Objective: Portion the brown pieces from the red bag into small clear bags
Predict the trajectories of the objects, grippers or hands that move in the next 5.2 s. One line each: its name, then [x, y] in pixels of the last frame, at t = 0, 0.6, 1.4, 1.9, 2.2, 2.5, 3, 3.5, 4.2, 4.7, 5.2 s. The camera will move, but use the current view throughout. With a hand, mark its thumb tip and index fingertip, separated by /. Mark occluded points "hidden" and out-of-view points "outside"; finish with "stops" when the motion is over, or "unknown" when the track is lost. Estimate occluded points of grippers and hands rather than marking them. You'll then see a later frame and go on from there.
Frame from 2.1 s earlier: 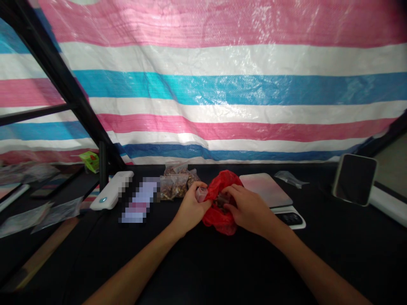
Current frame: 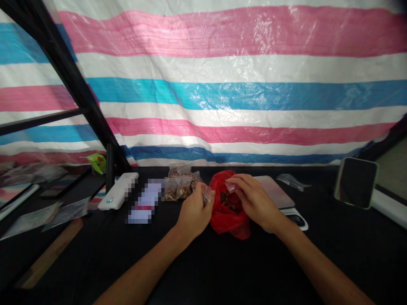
red plastic bag: [229, 207] [226, 197] [223, 196] [229, 208] [225, 205] [227, 207] [228, 205] [224, 203] [228, 208] stops
small clear plastic scoop cup: [231, 186] [245, 175] [229, 195] [229, 198] [230, 198] [227, 202] [222, 200] [217, 199] [217, 195] stops
small clear zip bag: [206, 194] [186, 179] [201, 191] [196, 186] [201, 193] [203, 193] [200, 191] [195, 185] [209, 201] stops
left hand: [214, 193]/[210, 193] [199, 179]/[192, 175] [201, 189]/[203, 187] [201, 190]/[200, 185] [211, 194]/[203, 190] [213, 204]/[206, 190] [210, 203]/[207, 190] [202, 191]/[200, 184] [217, 204]/[215, 200] [222, 203]/[217, 200] [220, 201]/[216, 198]
right hand: [236, 188]/[226, 182] [247, 178]/[240, 170] [234, 194]/[228, 192] [230, 203]/[226, 195] [239, 204]/[228, 196] [234, 204]/[225, 200] [227, 205]/[219, 197] [221, 206]/[214, 197] [224, 200]/[215, 190] [227, 200]/[215, 190] [226, 200]/[218, 187]

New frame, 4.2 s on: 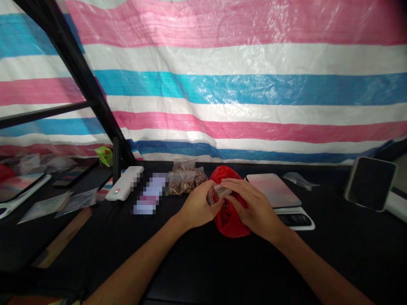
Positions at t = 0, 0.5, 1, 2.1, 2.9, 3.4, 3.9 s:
small clear plastic scoop cup: [222, 191] [221, 192] [224, 191] [230, 198] [225, 197] [226, 199] [237, 184]
small clear zip bag: [213, 197] [214, 198] [214, 197] [204, 189] [204, 189] [208, 191] [210, 194]
left hand: [221, 200]/[220, 197] [226, 200]/[222, 196] [225, 197]/[221, 195] [211, 198]/[207, 188] [212, 188]/[207, 189] [215, 187]/[211, 190] [216, 191]/[214, 193]
right hand: [229, 196]/[220, 186] [232, 197]/[220, 186] [231, 197]/[223, 183] [234, 206]/[227, 196] [229, 204]/[225, 193] [227, 205]/[223, 196] [238, 189]/[234, 181]

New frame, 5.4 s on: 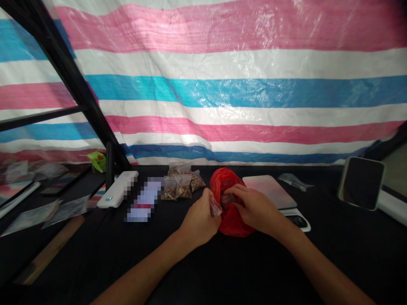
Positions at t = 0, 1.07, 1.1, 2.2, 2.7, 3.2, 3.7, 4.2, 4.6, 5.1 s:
small clear plastic scoop cup: [227, 200] [223, 190] [221, 191] [217, 197] [221, 198] [226, 199] stops
small clear zip bag: [215, 206] [210, 199] [211, 198] [211, 198] [228, 194] [265, 189] [267, 190] [267, 188] [264, 188] [241, 192]
left hand: [217, 213]/[215, 203] [218, 202]/[215, 198] [220, 202]/[216, 198] [218, 203]/[215, 188] [228, 211]/[225, 190] [214, 206]/[223, 210] [204, 194]/[210, 197] stops
right hand: [237, 203]/[224, 197] [228, 194]/[221, 185] [228, 196]/[219, 186] [221, 207]/[217, 204] [240, 183]/[239, 180] [269, 177]/[259, 173] [272, 184]/[263, 169] [261, 190]/[264, 173] [259, 191]/[260, 177] [240, 194]/[231, 179]

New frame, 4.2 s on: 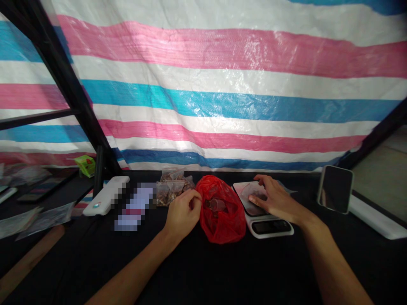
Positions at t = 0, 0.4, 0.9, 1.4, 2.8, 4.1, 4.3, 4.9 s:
small clear zip bag: [256, 194] [253, 194] [232, 197] [243, 188] [254, 193] [212, 201] [213, 207] [210, 209]
left hand: [196, 199]/[202, 203] [196, 200]/[202, 203] [197, 202]/[204, 205] [195, 200]/[202, 203] [197, 199]/[201, 199] [207, 208]/[208, 193] [214, 209]/[214, 196] [209, 196]/[212, 205]
right hand: [251, 196]/[253, 179] [249, 197]/[249, 183] [230, 200]/[223, 185] [241, 191]/[234, 178] [270, 183]/[261, 168] [221, 197]/[216, 192] [217, 202]/[217, 202] [218, 199]/[220, 198]

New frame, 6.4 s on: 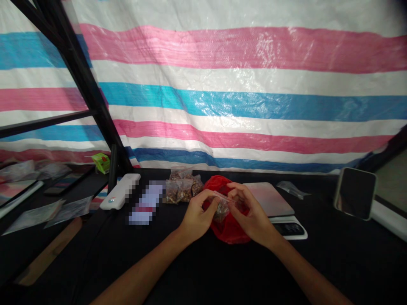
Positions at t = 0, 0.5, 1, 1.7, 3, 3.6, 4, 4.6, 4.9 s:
small clear zip bag: [221, 208] [222, 209] [222, 210] [223, 211] hidden hidden hidden [186, 195] [186, 195]
small clear zip bag: [292, 189] [292, 189] [292, 189] [292, 189] [283, 171] [203, 190] [196, 187] [204, 193] [211, 204]
left hand: [220, 197]/[224, 202] [222, 200]/[226, 203] [223, 201]/[226, 204] [224, 202]/[226, 203] [200, 193]/[207, 197] [210, 188]/[212, 191] [203, 190]/[200, 192] [209, 205]/[205, 191] [219, 210]/[220, 208]
right hand: [228, 201]/[227, 187] [228, 201]/[228, 187] [228, 202]/[227, 189] [228, 203]/[228, 187] [281, 178]/[282, 170] [223, 213]/[218, 197] [230, 213]/[219, 196] [243, 216]/[222, 209] [239, 209]/[228, 199]

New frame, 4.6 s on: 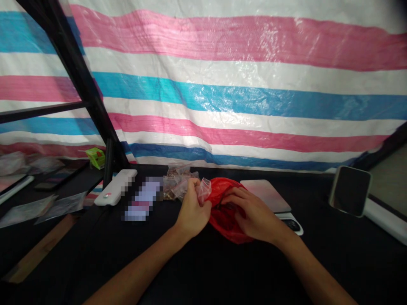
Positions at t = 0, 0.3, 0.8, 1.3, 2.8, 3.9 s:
small clear plastic scoop cup: [226, 203] [226, 204] [226, 206] [228, 202] [221, 203] [233, 199]
small clear zip bag: [203, 190] [211, 201] [204, 191] [198, 189] [215, 205] [210, 192]
left hand: [208, 202]/[205, 188] [219, 207]/[219, 206] [212, 194]/[214, 192] [212, 189]/[216, 189] [221, 210]/[224, 201] [214, 195]/[214, 186]
right hand: [242, 214]/[222, 206] [238, 206]/[228, 196] [234, 209]/[227, 200] [229, 211]/[224, 203] [228, 206]/[216, 194] [237, 200]/[230, 193]

